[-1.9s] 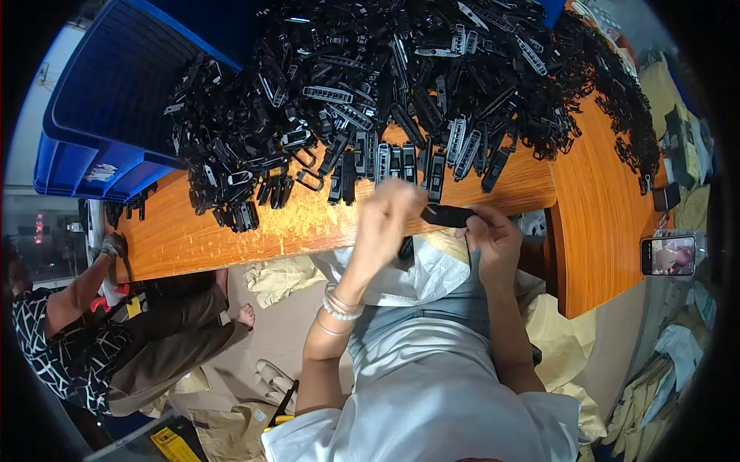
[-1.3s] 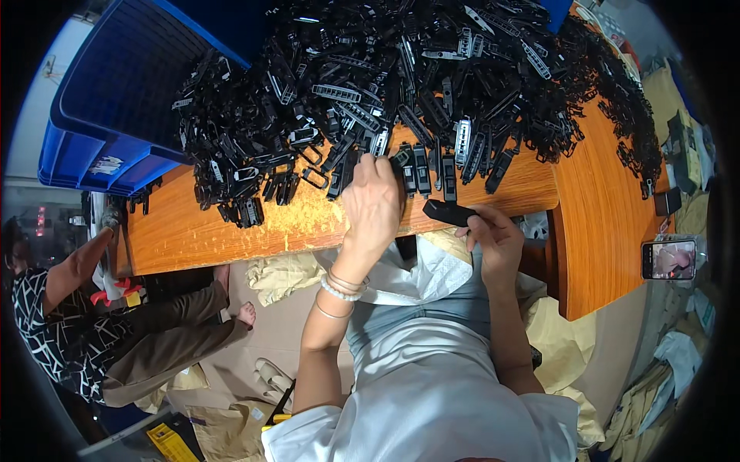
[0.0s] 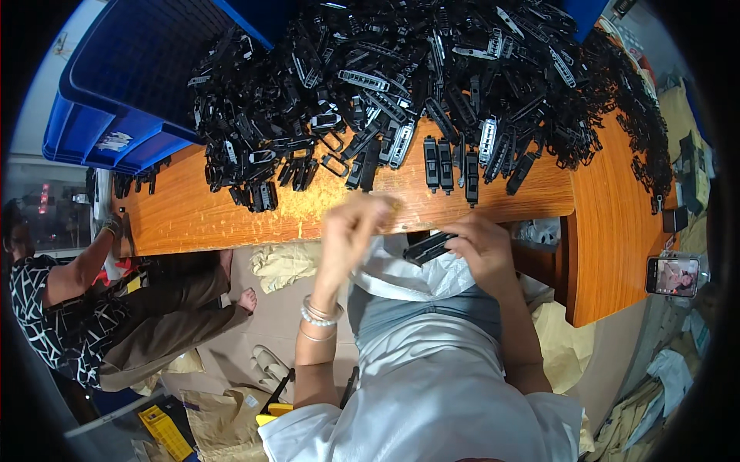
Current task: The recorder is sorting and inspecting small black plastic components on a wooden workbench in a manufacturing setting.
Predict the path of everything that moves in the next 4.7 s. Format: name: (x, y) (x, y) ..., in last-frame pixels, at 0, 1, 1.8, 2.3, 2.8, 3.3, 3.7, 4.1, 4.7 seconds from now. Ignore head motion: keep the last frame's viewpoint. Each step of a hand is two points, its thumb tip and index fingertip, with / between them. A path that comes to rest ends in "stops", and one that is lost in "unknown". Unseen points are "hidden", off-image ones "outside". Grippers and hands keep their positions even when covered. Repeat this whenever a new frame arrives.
black plastic loop frame: hidden (401, 178) (466, 216) (501, 212) (496, 213) (495, 209) (487, 206) (475, 213) hidden
small black buckle insert: hidden (532, 185) (477, 218) hidden hidden hidden hidden hidden hidden
black plastic clip cover: hidden hidden hidden hidden hidden hidden (466, 199) (465, 207) (472, 220)
left hand: (377, 209)/(383, 200) (401, 192)/(397, 171) (464, 231)/(469, 210) (442, 130)/(448, 121) (439, 108)/(444, 99) (450, 90)/(436, 90) (451, 195)/(469, 186) (462, 230)/(469, 215) (467, 218)/(465, 227)
right hand: (454, 240)/(448, 227) (535, 195)/(540, 193) (480, 234)/(480, 222) (510, 226)/(509, 215) (509, 223)/(506, 215) (504, 222)/(502, 213) (513, 206)/(501, 204) (494, 216)/(491, 209) (487, 229)/(485, 216)

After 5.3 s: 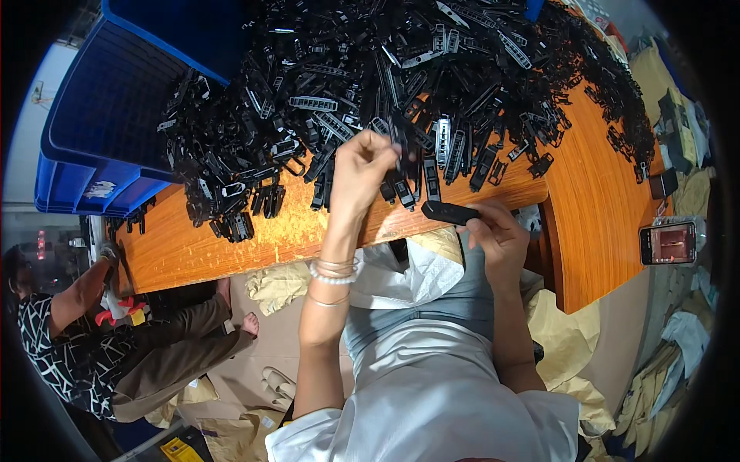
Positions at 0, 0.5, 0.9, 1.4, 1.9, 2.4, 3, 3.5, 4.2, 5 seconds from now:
black plastic clip cover: (450, 213) (436, 228) (427, 233) (390, 252) hidden hidden hidden hidden hidden hidden
long black plastic clip base: (401, 134) (431, 210) (425, 226) (389, 249) hidden hidden hidden hidden hidden hidden
black plastic loop frame: hidden hidden hidden hidden (256, 213) (430, 232) (437, 234) (476, 218) (467, 197) hidden
black plastic clip cover: hidden hidden hidden hidden hidden hidden hidden hidden (412, 163) (432, 219)
left hand: (395, 154)/(394, 154) (427, 242)/(425, 207) (421, 248)/(422, 219) (276, 203)/(269, 203) (266, 198)/(258, 200) (417, 227)/(433, 208) (429, 228)/(441, 216) (413, 123)/(415, 118) (412, 174)/(414, 167) (447, 226)/(446, 225)
right hand: (470, 223)/(469, 207) (460, 234)/(456, 212) (455, 231)/(447, 207) (422, 259)/(413, 247) (488, 203)/(484, 194) (474, 228)/(462, 223) (449, 252)/(441, 238) (485, 235)/(486, 222) (486, 200)/(479, 193) (456, 225)/(458, 213)

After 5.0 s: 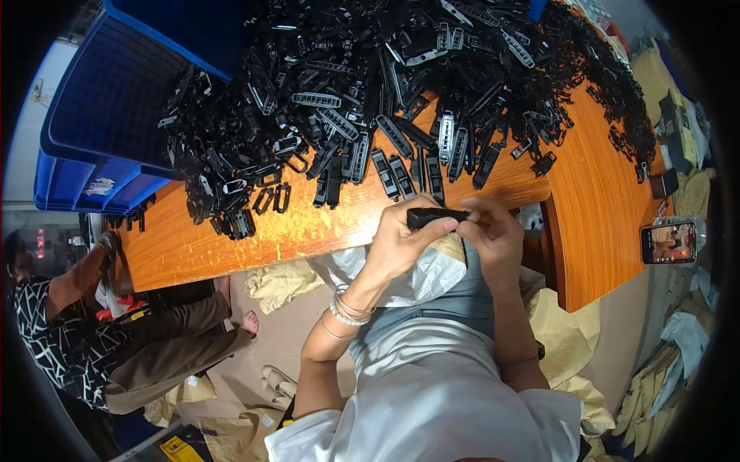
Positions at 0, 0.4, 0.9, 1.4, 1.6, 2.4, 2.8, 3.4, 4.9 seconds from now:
black plastic clip cover: (436, 216) (471, 210) (456, 228) (440, 239) (437, 241) hidden hidden hidden hidden
long black plastic clip base: (435, 179) (440, 190) (446, 179) (437, 221) (431, 226) hidden hidden hidden hidden
black plastic loop frame: (282, 198) (282, 198) (282, 198) (282, 198) (282, 198) (286, 192) (380, 201) (431, 238) (468, 191)
small black buckle insert: hidden hidden hidden hidden hidden hidden (521, 148) (443, 227) hidden
left hand: (451, 224)/(450, 223) (435, 190)/(442, 179) (435, 184)/(432, 180) (438, 249)/(437, 216) (430, 253)/(427, 219) (281, 203)/(275, 199) (390, 213)/(374, 184) (415, 221)/(442, 220) (394, 141)/(404, 128)
right hand: (461, 223)/(462, 211) (491, 217)/(487, 204) (477, 231)/(475, 215) (461, 246)/(461, 226) (463, 240)/(459, 216) (474, 207)/(470, 200) (515, 155)/(518, 160) (460, 226)/(449, 229) (487, 196)/(483, 187)

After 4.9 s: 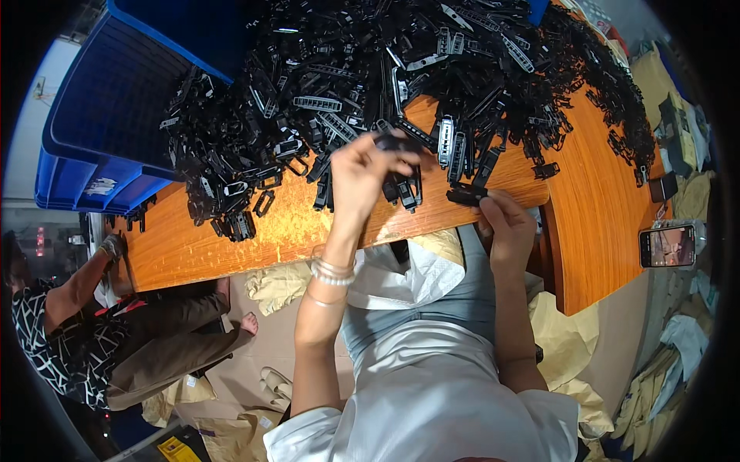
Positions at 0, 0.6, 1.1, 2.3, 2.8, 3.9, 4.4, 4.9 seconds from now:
black plastic loop frame: (466, 195) (438, 216) hidden hidden hidden hidden hidden hidden
black plastic clip cover: (399, 144) (428, 211) (447, 224) (440, 218) (427, 229) hidden hidden hidden
long black plastic clip base: (414, 175) (414, 175) (414, 175) (425, 192) (423, 214) hidden hidden hidden
black plastic loop frame: (264, 202) (264, 202) (264, 202) (264, 202) (264, 202) (267, 200) (366, 198) (463, 223)
small black buckle insert: hidden (548, 170) (548, 170) (548, 170) (548, 170) (548, 170) (541, 176) (512, 181)
small black buckle insert: hidden hidden hidden hidden hidden hidden (530, 176) (493, 192)
left hand: (393, 145)/(403, 132) (427, 227)/(435, 208) (430, 215)/(432, 221) (408, 200)/(421, 176) (418, 244)/(417, 212) (272, 205)/(268, 202) (369, 208)/(365, 182) (465, 239)/(462, 214)
right hand: (486, 200)/(482, 191) (457, 217)/(457, 209) (462, 230)/(460, 217) (456, 231)/(462, 213) (456, 228)/(453, 204) (533, 184)/(535, 179) (554, 171)/(550, 175) (522, 174)/(516, 178)

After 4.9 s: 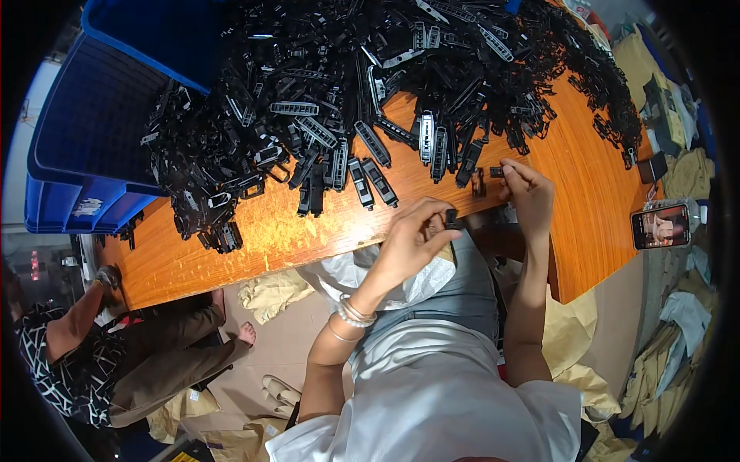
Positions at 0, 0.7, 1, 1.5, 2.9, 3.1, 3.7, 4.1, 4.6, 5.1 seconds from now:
black plastic loop frame: (450, 218) (453, 211) (480, 213) (434, 233) (446, 205) hidden hidden hidden hidden hidden
small black buckle insert: (497, 172) (463, 212) hidden hidden hidden hidden hidden hidden hidden hidden
black plastic clip cover: hidden hidden hidden hidden (431, 202) (423, 204) (459, 196) (455, 200) (433, 218) (417, 236)
long black plastic clip base: hidden hidden hidden hidden hidden hidden hidden (402, 107) (415, 201) (410, 224)
left hand: (453, 234)/(449, 209) (455, 222)/(455, 200) (408, 110)/(414, 107) (405, 91)/(401, 95) (418, 212)/(424, 203) (428, 216)/(428, 211) (421, 103)/(416, 106) (387, 111)/(386, 105) (416, 225)/(421, 203) (412, 247)/(415, 218)
right hand: (507, 165)/(502, 169) (468, 231)/(462, 215) (492, 224)/(491, 215) (446, 240)/(446, 236) (465, 202)/(454, 202) (451, 212)/(451, 208) (475, 207)/(468, 196) (472, 211)/(468, 200) (448, 225)/(450, 204) (447, 232)/(431, 211)

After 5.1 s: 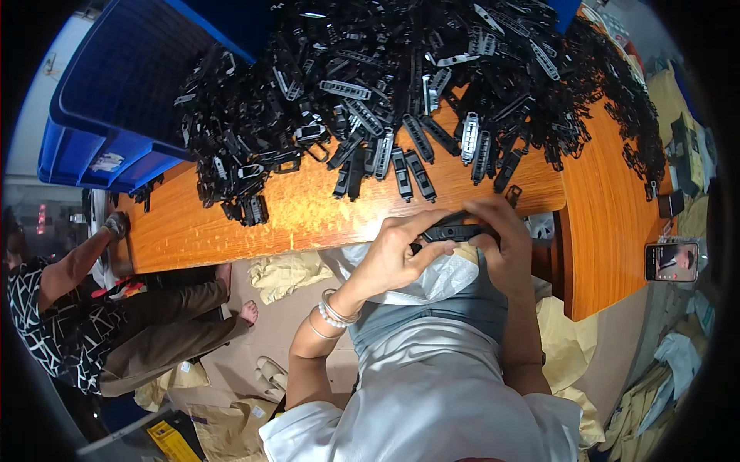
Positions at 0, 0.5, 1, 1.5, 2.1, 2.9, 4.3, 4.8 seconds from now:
small black buckle insert: (512, 195) (512, 195) (512, 195) (495, 212) (480, 225) hidden hidden hidden
black plastic clip cover: (451, 233) (419, 253) hidden hidden hidden hidden hidden hidden
long black plastic clip base: (445, 221) (417, 248) hidden hidden hidden hidden hidden hidden
black plastic loop frame: (316, 151) (316, 151) (311, 159) (440, 217) (471, 234) (488, 202) (474, 201) hidden
black plastic clip cover: hidden hidden hidden hidden hidden (447, 105) (458, 198) (446, 207)
left hand: (445, 243)/(452, 216) (334, 180)/(335, 170) (312, 168)/(312, 162) (440, 233)/(441, 205) (464, 240)/(473, 221) (439, 112)/(434, 108) (449, 206)/(453, 182) (459, 218)/(459, 208)
right hand: (479, 233)/(468, 211) (444, 248)/(434, 236) (518, 212)/(517, 204) (498, 222)/(500, 208) (482, 244)/(476, 231) (498, 218)/(493, 206) (493, 198)/(483, 199) (470, 218)/(471, 214)

